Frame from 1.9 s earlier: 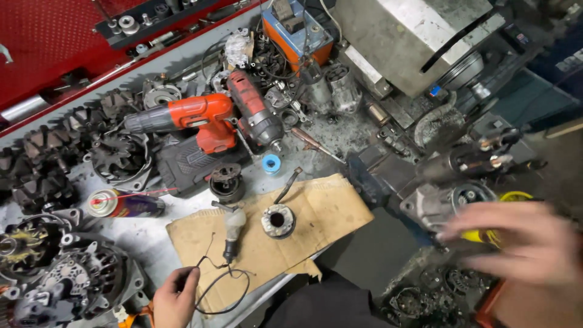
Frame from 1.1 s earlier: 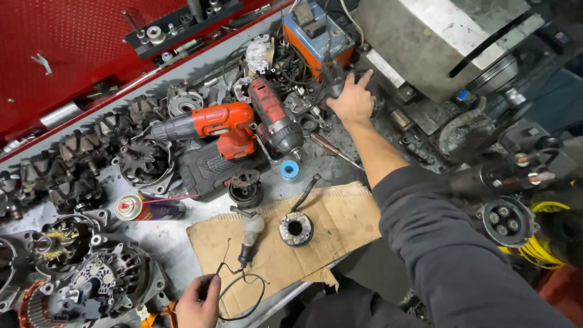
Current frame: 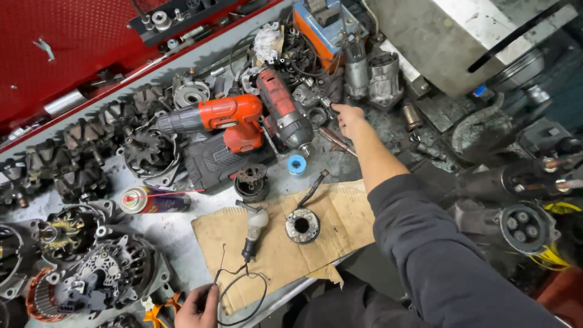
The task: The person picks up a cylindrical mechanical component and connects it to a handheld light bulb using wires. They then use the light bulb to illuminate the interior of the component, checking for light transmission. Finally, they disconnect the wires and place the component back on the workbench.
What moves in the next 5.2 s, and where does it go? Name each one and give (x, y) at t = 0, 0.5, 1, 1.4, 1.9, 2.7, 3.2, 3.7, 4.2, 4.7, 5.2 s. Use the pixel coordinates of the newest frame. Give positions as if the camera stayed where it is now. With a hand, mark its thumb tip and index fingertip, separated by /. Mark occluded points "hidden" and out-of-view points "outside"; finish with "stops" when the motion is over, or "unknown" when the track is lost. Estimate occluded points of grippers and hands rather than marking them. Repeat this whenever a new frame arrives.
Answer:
cylindrical metal starter armature: (335, 88) (335, 88) (345, 123) (338, 119) (365, 142) (392, 234) (417, 242) (408, 249) (394, 301) (288, 293) (261, 251)
test light bulb with black wires: (252, 240) (249, 239) (250, 240) (249, 242) (253, 238) (254, 245) (253, 245) (250, 249) (247, 265) (232, 278) (229, 282)
left hand: (215, 292)/(212, 291) (215, 294)/(212, 293) (214, 292)/(211, 291) (216, 297)/(214, 296) (220, 290)/(217, 288) (222, 298)/(219, 295) (221, 301)/(219, 297) (220, 305)/(218, 301) (223, 323)/(222, 319) outside outside
right hand: (335, 104)/(338, 111) (333, 108)/(337, 115) (353, 139)/(367, 135) (336, 134)/(351, 129) (372, 144)/(363, 146) (391, 248)/(371, 203) (436, 243)/(386, 234) (429, 247)/(381, 245) (424, 302)/(370, 297) (293, 301)/(295, 294) (260, 264)/(281, 256)

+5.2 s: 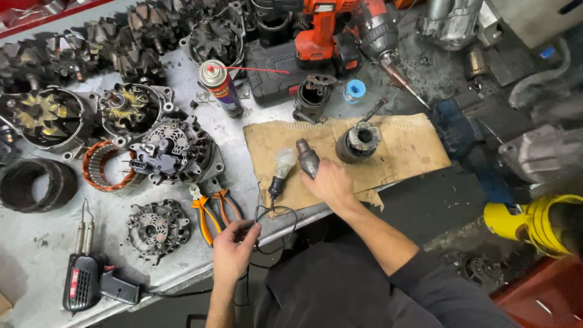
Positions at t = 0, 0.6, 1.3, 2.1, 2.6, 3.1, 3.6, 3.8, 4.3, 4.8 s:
test light bulb with black wires: (279, 179) (275, 180) (278, 181) (274, 187) (272, 185) (270, 187) (277, 186) (282, 189) (344, 192) (311, 195)
left hand: (256, 229)/(255, 227) (257, 226)/(252, 220) (258, 220)/(258, 218) (254, 216)/(256, 218) (253, 216)/(254, 220) (249, 216)/(251, 221) (255, 217)/(255, 220) (254, 216)/(253, 214) (298, 210)/(297, 208) (278, 199)/(276, 195)
right hand: (306, 174)/(325, 173) (314, 192)/(334, 174) (306, 227)/(307, 223) (292, 233)/(292, 229) (286, 227)/(286, 225) (279, 231)/(271, 218) (294, 212)/(290, 205) (300, 204)/(304, 194) (369, 190)/(372, 186) (343, 193)/(343, 186)

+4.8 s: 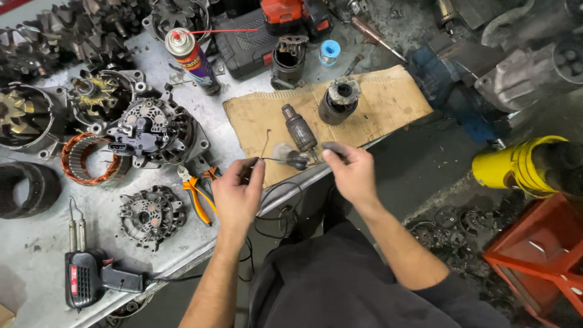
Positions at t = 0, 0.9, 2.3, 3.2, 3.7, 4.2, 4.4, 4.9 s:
test light bulb with black wires: (293, 159) (280, 153) stops
left hand: (259, 164)/(258, 162) (264, 126)/(262, 122) (278, 109)/(277, 111) (272, 111)/(267, 114) (271, 118)/(266, 119) stops
right hand: (326, 153)/(324, 147) (315, 147)/(313, 144) (311, 144)/(310, 144) stops

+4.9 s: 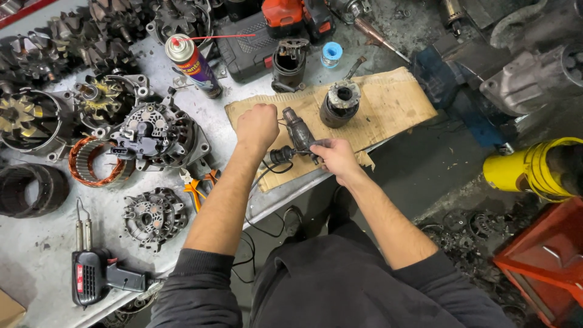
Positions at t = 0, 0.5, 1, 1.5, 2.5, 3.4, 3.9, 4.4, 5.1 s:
test light bulb with black wires: (280, 156) (277, 156) (277, 156) (279, 157) (277, 157) (280, 154) (279, 159) (286, 155) (256, 141)
left hand: (271, 119)/(269, 120) (269, 121)/(268, 123) (270, 118)/(269, 122) (273, 119)/(271, 120) (271, 118)/(270, 117) (284, 110)/(286, 111) (268, 114)/(270, 114) (247, 149)/(247, 148) (253, 149)/(266, 154)

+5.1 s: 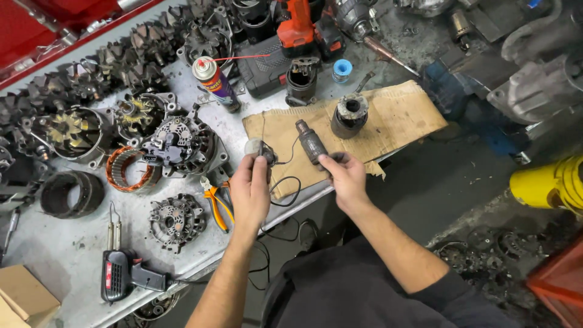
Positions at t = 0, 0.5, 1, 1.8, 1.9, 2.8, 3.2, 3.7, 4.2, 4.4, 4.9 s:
cylindrical metal starter armature: (312, 145) (311, 143) (293, 151) (303, 145) (303, 144) (302, 145) (298, 147) stops
test light bulb with black wires: (262, 152) (264, 154) (245, 164) (257, 164) (259, 164) (259, 162) (259, 164) (255, 161) (260, 164) (276, 166) (282, 166)
left hand: (260, 159)/(272, 164) (236, 159)/(250, 163) (222, 168)/(236, 170) (239, 169)/(251, 172) (242, 168)/(253, 171) (253, 169)/(263, 172) (251, 169)/(261, 173) (251, 169)/(259, 172) (264, 169)/(271, 171) (262, 160)/(261, 158) (267, 157)/(266, 151)
right hand: (320, 157)/(328, 159) (309, 157)/(326, 150) (289, 166)/(309, 161) (300, 159)/(319, 147) (302, 160)/(312, 149) (297, 160)/(319, 154) (293, 166)/(316, 150) (300, 163)/(315, 150) (293, 171)/(289, 163) (306, 164)/(304, 156) (309, 162)/(304, 154)

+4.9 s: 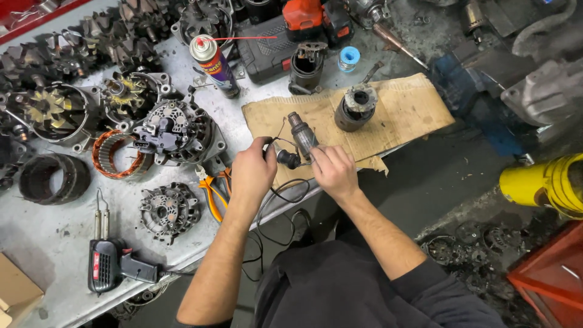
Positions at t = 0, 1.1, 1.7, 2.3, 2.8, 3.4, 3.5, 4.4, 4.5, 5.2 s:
left hand: (271, 149)/(270, 142) (261, 144)/(262, 140) (263, 136)/(265, 133) (274, 125)/(276, 127) (282, 119)/(281, 122) (280, 119)/(279, 122) (275, 121)/(274, 124) (267, 125)/(270, 130) (267, 126)/(270, 131) (274, 121)/(273, 125)

